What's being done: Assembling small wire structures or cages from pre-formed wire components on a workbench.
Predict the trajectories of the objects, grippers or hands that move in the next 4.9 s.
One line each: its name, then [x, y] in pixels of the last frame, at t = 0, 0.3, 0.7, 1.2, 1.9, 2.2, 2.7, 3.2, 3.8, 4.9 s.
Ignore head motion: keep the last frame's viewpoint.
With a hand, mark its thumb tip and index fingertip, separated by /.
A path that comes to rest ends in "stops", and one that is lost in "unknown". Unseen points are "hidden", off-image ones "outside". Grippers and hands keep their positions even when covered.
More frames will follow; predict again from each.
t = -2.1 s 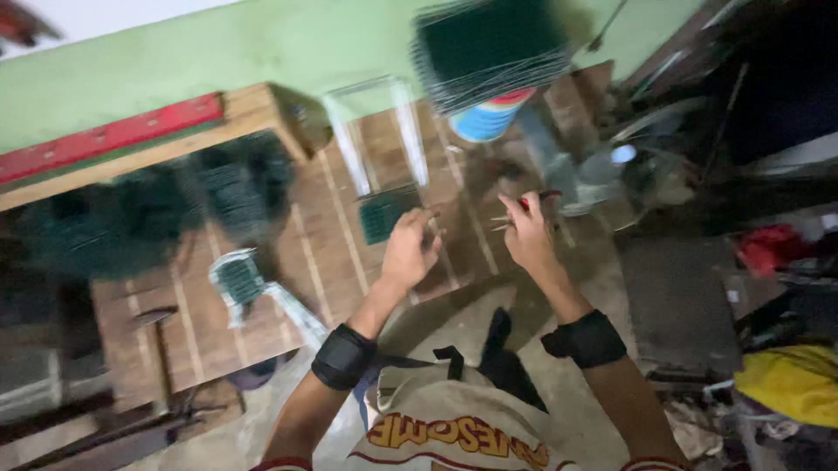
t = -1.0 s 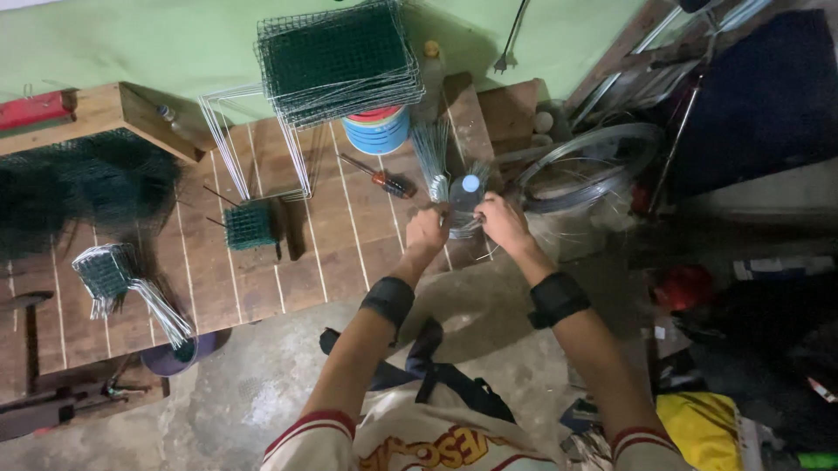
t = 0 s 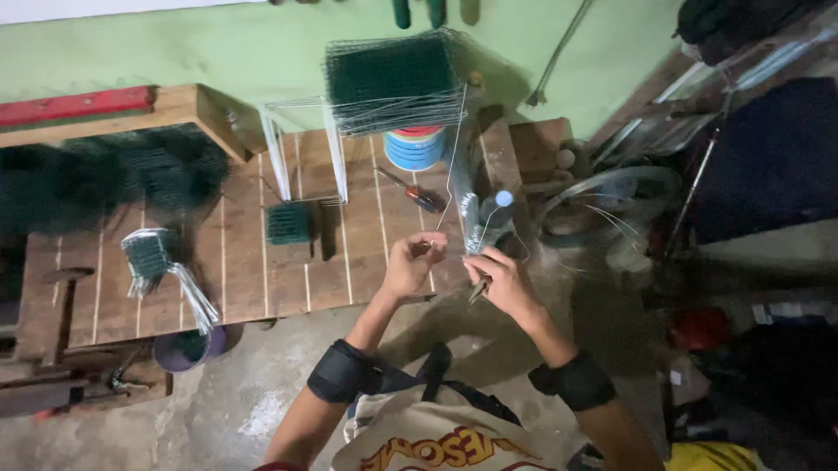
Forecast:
bent silver wire frame: [458, 216] [460, 213] [428, 193] [436, 197] [433, 193] [434, 190] [435, 190] [437, 193] [433, 191] [486, 175]
small green wire mesh square: hidden hidden hidden hidden hidden hidden hidden hidden [496, 221] [579, 163]
red-handled pliers: [483, 281] [491, 278] [505, 246] [510, 235] [510, 236] [513, 233] [515, 232] [521, 227] [528, 213] [640, 191]
left hand: [440, 249]/[444, 239] [436, 240]/[441, 229] [399, 214]/[401, 198] [414, 208]/[416, 190] [414, 210]/[416, 191] [414, 208]/[417, 191] [417, 210]/[419, 193] [422, 214]/[423, 198] [417, 216]/[419, 199] [433, 161]/[436, 132]
right hand: [467, 266]/[466, 259] [478, 261]/[473, 250] [485, 243]/[482, 233] [492, 254]/[502, 206] [491, 257]/[497, 217] [493, 254]/[491, 218] [495, 246]/[503, 203] [499, 247]/[511, 205] [508, 224]/[511, 205] [608, 167]/[614, 163]

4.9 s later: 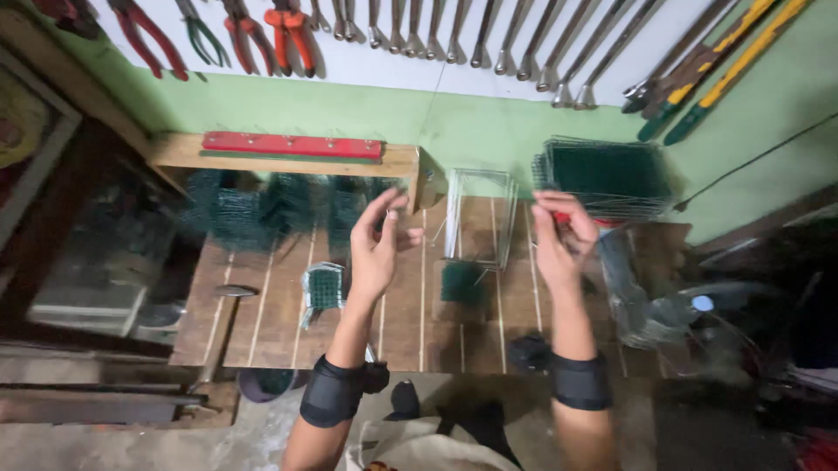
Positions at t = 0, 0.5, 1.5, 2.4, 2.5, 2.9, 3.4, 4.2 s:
bent silver wire frame: [439, 222] [490, 202] [539, 207] [539, 209] [537, 211] [544, 220] stops
small green wire mesh square: [513, 207] [493, 194] [539, 199] [526, 208] [525, 210] [528, 224] stops
red-handled pliers: [566, 225] [541, 249] [582, 250] [565, 254] [567, 256] [582, 255] stops
left hand: [392, 213]/[395, 191] [460, 217]/[472, 192] [516, 229]/[510, 195] [548, 232]/[501, 186] [542, 235]/[534, 201] [538, 245]/[534, 209] [552, 256]/[535, 207] [546, 250]/[524, 200]
right hand: [538, 208]/[541, 204] [519, 234]/[521, 228] [562, 232]/[568, 209] [545, 240]/[546, 233] [547, 241]/[547, 233] [574, 230]/[563, 224] [565, 238]/[554, 225] [571, 234]/[553, 223]

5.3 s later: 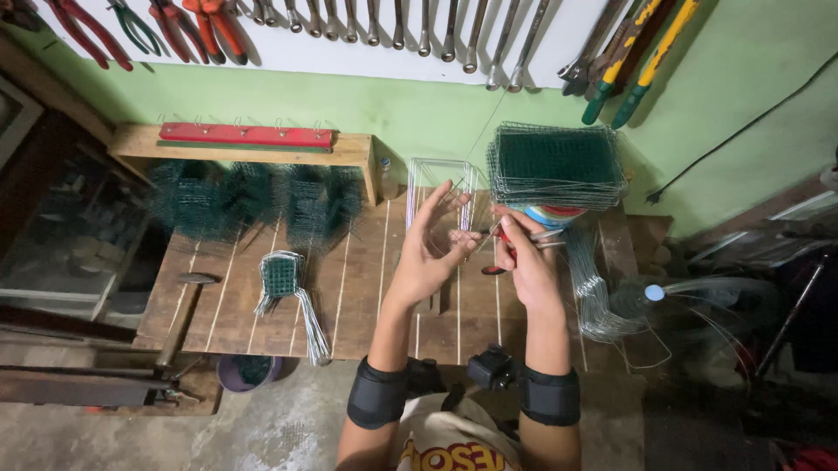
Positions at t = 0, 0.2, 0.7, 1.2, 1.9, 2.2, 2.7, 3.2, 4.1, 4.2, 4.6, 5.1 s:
bent silver wire frame: [471, 212] [471, 212] [471, 215] [477, 218] [472, 215] [472, 214] [480, 223] [487, 227] [502, 238] [501, 237] [488, 230] [482, 228]
small green wire mesh square: [457, 216] [456, 216] [455, 219] [465, 223] [459, 220] [459, 221] [465, 228] [469, 238] [483, 247] [483, 246] [470, 241] [463, 237]
red-handled pliers: [516, 242] [516, 242] [518, 243] [520, 248] [520, 245] [520, 244] [526, 246] [533, 253] [554, 258] [553, 257] [547, 259] [538, 261]
left hand: [470, 243]/[447, 182] [470, 242]/[443, 182] [471, 244]/[445, 188] [478, 251]/[463, 199] [478, 255]/[450, 193] [472, 251]/[450, 197] [473, 259]/[456, 198] [475, 275]/[468, 209] [484, 280]/[484, 217] [485, 281]/[485, 217] [483, 274]/[473, 210] [481, 269]/[455, 193]
right hand: [506, 221]/[493, 212] [507, 223]/[493, 219] [510, 224]/[498, 210] [512, 226]/[500, 219] [515, 226]/[502, 216] [513, 226]/[501, 219] [511, 232]/[505, 228] [518, 248]/[512, 237] [534, 249]/[526, 251] [535, 249]/[527, 252] [525, 251]/[522, 246] [517, 248]/[516, 245]

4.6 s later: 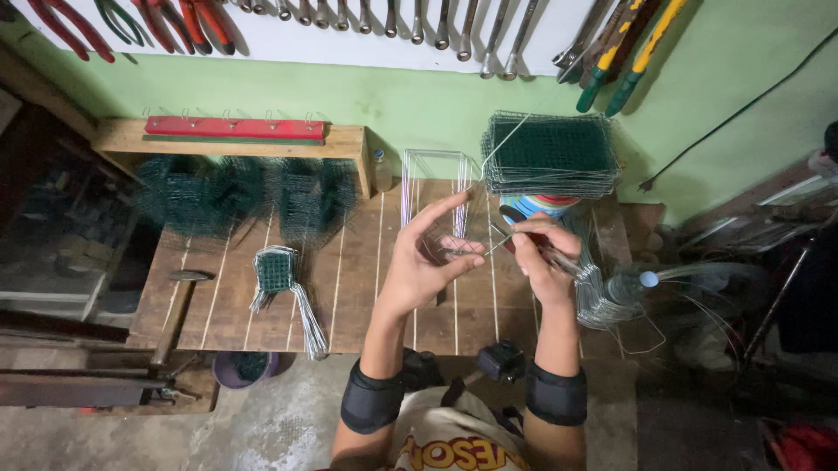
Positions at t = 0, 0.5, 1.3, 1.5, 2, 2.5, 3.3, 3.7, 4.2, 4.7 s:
bent silver wire frame: [481, 216] [475, 215] [429, 204] [416, 207] [420, 207] [415, 193] [414, 199] [416, 203] stops
small green wire mesh square: [462, 228] [455, 224] [418, 214] [403, 215] [407, 220] [405, 200] [404, 208] [406, 214] stops
red-handled pliers: [540, 245] [530, 248] [481, 237] [471, 241] [473, 236] [467, 231] [470, 233] stops
left hand: [476, 261]/[466, 196] [474, 256]/[447, 178] [427, 233]/[420, 188] [418, 244]/[406, 187] [411, 258]/[408, 193] [406, 220]/[397, 183] [412, 225]/[396, 186] [408, 233]/[397, 186] [406, 235]/[397, 190] [398, 232]/[395, 182]
right hand: [518, 237]/[515, 232] [510, 235]/[508, 232] [472, 214]/[465, 211] [462, 214]/[452, 219] [462, 210]/[456, 213] [448, 207]/[442, 206] [450, 213]/[448, 208] [455, 213]/[450, 200] [458, 211]/[453, 203] [463, 215]/[459, 205]

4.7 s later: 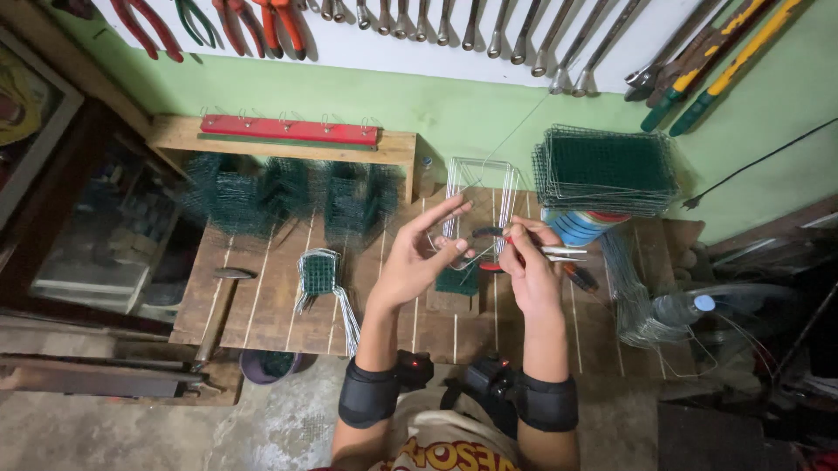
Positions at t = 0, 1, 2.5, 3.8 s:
red-handled pliers: [529, 250] [529, 249] [521, 253] [513, 245]
left hand: [463, 245]/[461, 196] [465, 259]/[463, 201] [459, 263]/[454, 195] [448, 258]/[439, 192]
right hand: [520, 229]/[516, 219] [516, 228]/[511, 220] [508, 233]/[505, 226] [498, 237]/[500, 238]

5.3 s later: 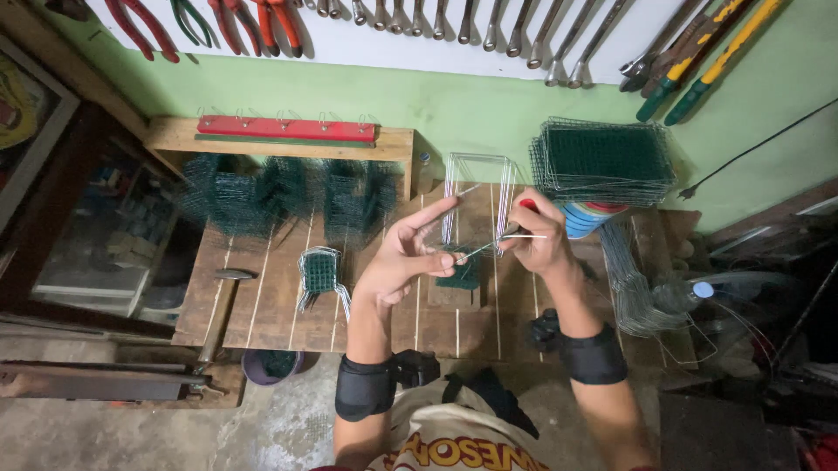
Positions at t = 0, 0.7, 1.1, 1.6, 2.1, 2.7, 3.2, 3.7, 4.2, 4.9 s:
bent silver wire frame: [482, 217] [465, 203] [479, 208] [481, 208] [487, 210] [497, 211] [502, 216] [507, 221] [502, 209] [502, 208]
small green wire mesh square: [471, 225] [461, 212] [474, 217] [476, 218] [480, 220] [488, 225] [491, 233] [495, 236] [494, 220] [492, 219]
red-handled pliers: [524, 220] [512, 229] [516, 232] [519, 232] [530, 241] [547, 235] [546, 230] [548, 225] [564, 246] [562, 238]
left hand: [450, 263]/[453, 202] [449, 241]/[444, 189] [465, 245]/[467, 205] [467, 246]/[467, 203] [466, 257]/[455, 189] [472, 263]/[461, 192] [476, 271]/[468, 198] [481, 276]/[478, 201] [482, 261]/[472, 196] [480, 256]/[476, 210]
right hand: [496, 248]/[512, 221] [501, 224]/[495, 235] [511, 218]/[501, 237] [517, 222]/[507, 244] [522, 233]/[515, 243] [528, 242]/[534, 233] [539, 247]/[536, 237] [542, 243]/[534, 229] [535, 235]/[534, 230] [530, 228]/[526, 225]

